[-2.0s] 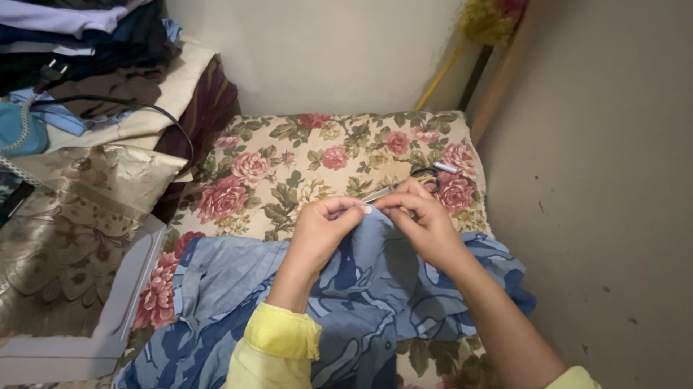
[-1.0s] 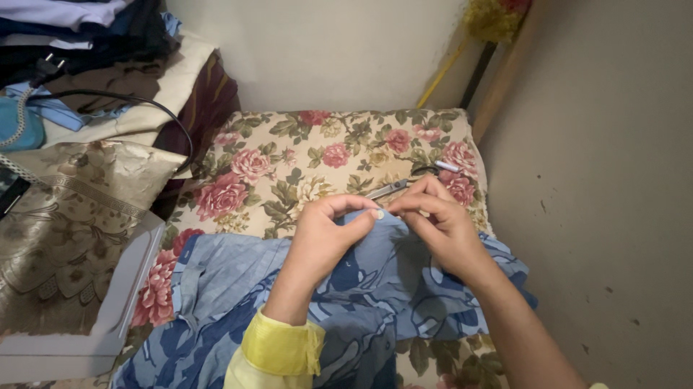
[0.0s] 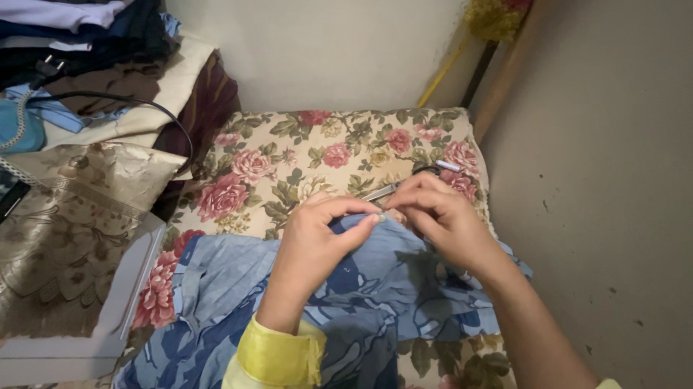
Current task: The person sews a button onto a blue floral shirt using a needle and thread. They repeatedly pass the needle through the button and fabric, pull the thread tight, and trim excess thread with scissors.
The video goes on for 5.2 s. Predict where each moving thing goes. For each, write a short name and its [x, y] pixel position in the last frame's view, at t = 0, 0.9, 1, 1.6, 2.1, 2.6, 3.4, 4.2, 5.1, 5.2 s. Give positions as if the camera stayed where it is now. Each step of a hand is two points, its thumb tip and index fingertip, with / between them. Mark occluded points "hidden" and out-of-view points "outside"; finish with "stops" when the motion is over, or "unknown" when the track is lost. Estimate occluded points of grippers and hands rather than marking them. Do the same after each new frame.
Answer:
left hand: [372, 223]/[371, 210] [372, 223]/[373, 211] [376, 231]/[380, 219] [374, 224]/[372, 212] [373, 223]/[373, 213] [375, 222]/[375, 212] [375, 223]/[381, 215] [374, 223]/[383, 218] [368, 222]/[375, 216] [368, 221]/[375, 215]
right hand: [406, 209]/[389, 206] [405, 211]/[392, 207] [407, 202]/[393, 199] [403, 218]/[392, 216] [402, 217]/[389, 216] [400, 216]/[388, 216] [405, 218]/[391, 218] [400, 223]/[392, 218] stops

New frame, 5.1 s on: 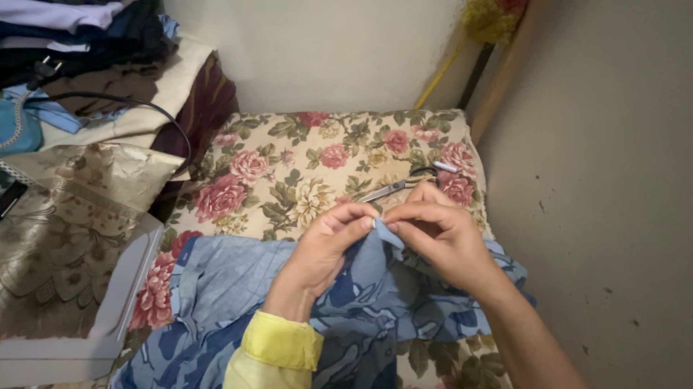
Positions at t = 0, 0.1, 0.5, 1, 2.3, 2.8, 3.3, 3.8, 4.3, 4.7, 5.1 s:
small white button: [375, 223] [375, 222] [377, 219] [383, 213] [357, 202] [352, 201] [348, 193] [357, 200] [343, 201] [355, 203] [358, 205]
sewing needle with white thread: hidden hidden hidden [387, 207] [370, 196] [389, 192] [407, 183] [397, 183] [389, 196] [383, 205] [365, 209]
left hand: [368, 223]/[374, 217] [368, 221]/[374, 216] [370, 221]/[378, 215] [377, 214]/[383, 208] [354, 203]/[348, 196] [349, 205]/[344, 200] [344, 194]/[343, 188] [352, 206]/[351, 195] [340, 203]/[335, 197] [353, 205]/[350, 199] [356, 208]/[353, 199]
right hand: [396, 228]/[388, 220] [398, 227]/[388, 220] [402, 225]/[392, 216] [396, 215]/[393, 209] [396, 204]/[377, 191] [400, 200]/[396, 203] [421, 190]/[421, 184] [403, 187]/[403, 179] [442, 223]/[437, 217] [398, 211]/[392, 205] [378, 221]/[371, 211]

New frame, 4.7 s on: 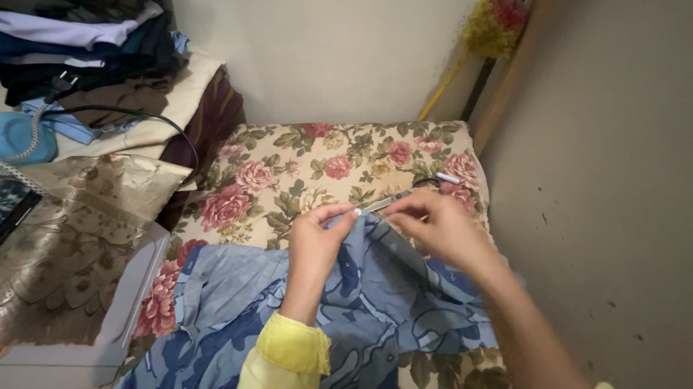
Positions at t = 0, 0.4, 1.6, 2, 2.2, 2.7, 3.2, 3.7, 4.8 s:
small white button: [357, 212] [360, 214] hidden hidden hidden hidden hidden [382, 231] [387, 230]
sewing needle with white thread: [384, 214] [367, 218] [368, 225] [364, 219] [368, 211] [366, 209] [381, 187] [394, 168] [389, 195]
left hand: [355, 214]/[352, 208] [357, 217]/[355, 208] [363, 227]/[360, 222] [360, 223]/[358, 218] [357, 219]/[354, 214] [360, 218]/[356, 211] [370, 228]/[369, 216] [376, 236]/[379, 227] [378, 238]/[387, 224]
right hand: [399, 220]/[393, 214] [379, 230]/[372, 220] [375, 231]/[374, 221] [369, 224]/[373, 214] [379, 204]/[371, 191] [376, 245]/[362, 202] [387, 210]/[371, 209] [406, 165]/[399, 169] [401, 193]/[398, 196]

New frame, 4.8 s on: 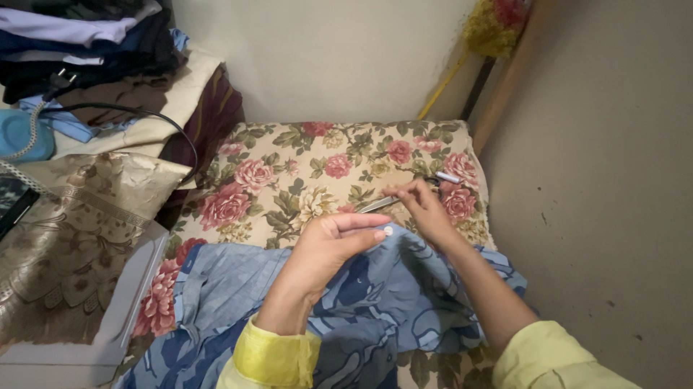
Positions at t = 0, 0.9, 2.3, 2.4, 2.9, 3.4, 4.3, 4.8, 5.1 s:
small white button: [388, 230] [382, 223] [375, 220] stops
sewing needle with white thread: [390, 194] [387, 209] hidden hidden [401, 201] [393, 206] stops
left hand: [379, 238]/[388, 224] [375, 230]/[383, 216] [365, 221]/[375, 224] [366, 223]/[375, 224] [366, 225]/[371, 223] [372, 225]/[378, 227] [366, 220]/[372, 222] stops
right hand: [401, 192]/[399, 195] [393, 210]/[384, 211] [383, 229]/[381, 220] [382, 231]/[381, 221] [405, 204]/[395, 178] [401, 208]/[393, 206] [404, 203]/[394, 194] [383, 228]/[382, 216] [385, 228]/[381, 217]

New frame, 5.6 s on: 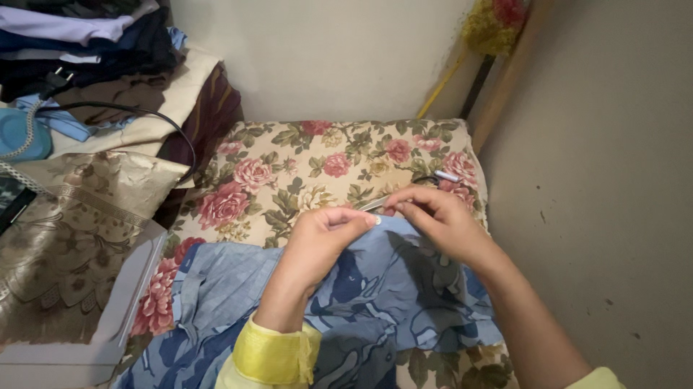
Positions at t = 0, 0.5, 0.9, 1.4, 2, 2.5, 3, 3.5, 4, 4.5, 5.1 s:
small white button: [378, 219] [377, 217] [376, 217] [376, 218] [377, 217] [376, 217] [375, 217] [378, 220] [379, 221] [373, 212] [366, 209]
sewing needle with white thread: [394, 205] [385, 213] [385, 214] [385, 214] [387, 215] [385, 213] [385, 214] [387, 217] [383, 217] [377, 206] [385, 193]
left hand: [368, 223]/[375, 222] [366, 221]/[374, 221] [366, 221]/[375, 220] [367, 221]/[374, 221] [369, 221]/[374, 222] [367, 220]/[374, 221] [365, 221]/[374, 222] [368, 224]/[376, 226] [368, 226]/[375, 226] [365, 214]/[373, 215] [362, 208]/[371, 209]
right hand: [399, 207]/[387, 204] [396, 216]/[385, 214] [394, 217]/[384, 218] [394, 216]/[384, 215] [397, 218]/[388, 216] [396, 216]/[387, 214] [397, 217]/[386, 215] [395, 221]/[386, 217] [391, 223]/[382, 214] [388, 212]/[383, 205] [376, 214]/[371, 195]

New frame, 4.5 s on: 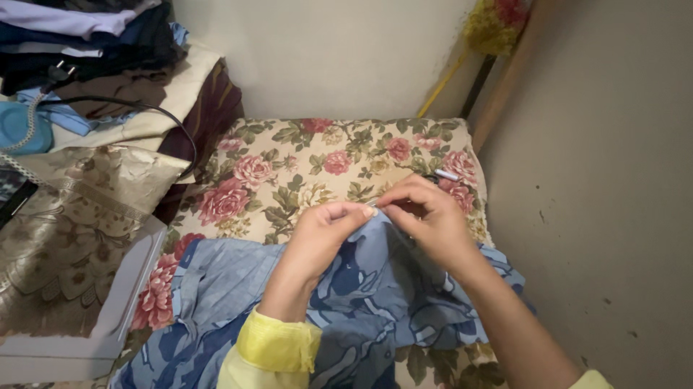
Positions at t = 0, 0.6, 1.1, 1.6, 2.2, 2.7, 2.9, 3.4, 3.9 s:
small white button: [374, 212] [367, 209] stops
sewing needle with white thread: [378, 205] [386, 193] [393, 180] [377, 204] [426, 164] [421, 169] [415, 176] [376, 208] [374, 211]
left hand: [366, 213]/[374, 214] [363, 208]/[372, 209] [352, 208]/[358, 206] stops
right hand: [388, 211]/[384, 204] [377, 214]/[371, 195] [405, 182]/[400, 176] [380, 226]/[384, 207] [439, 191]/[436, 191] [423, 180]/[423, 166] [429, 184]/[415, 170] [386, 216]/[387, 206] [384, 224]/[387, 214]

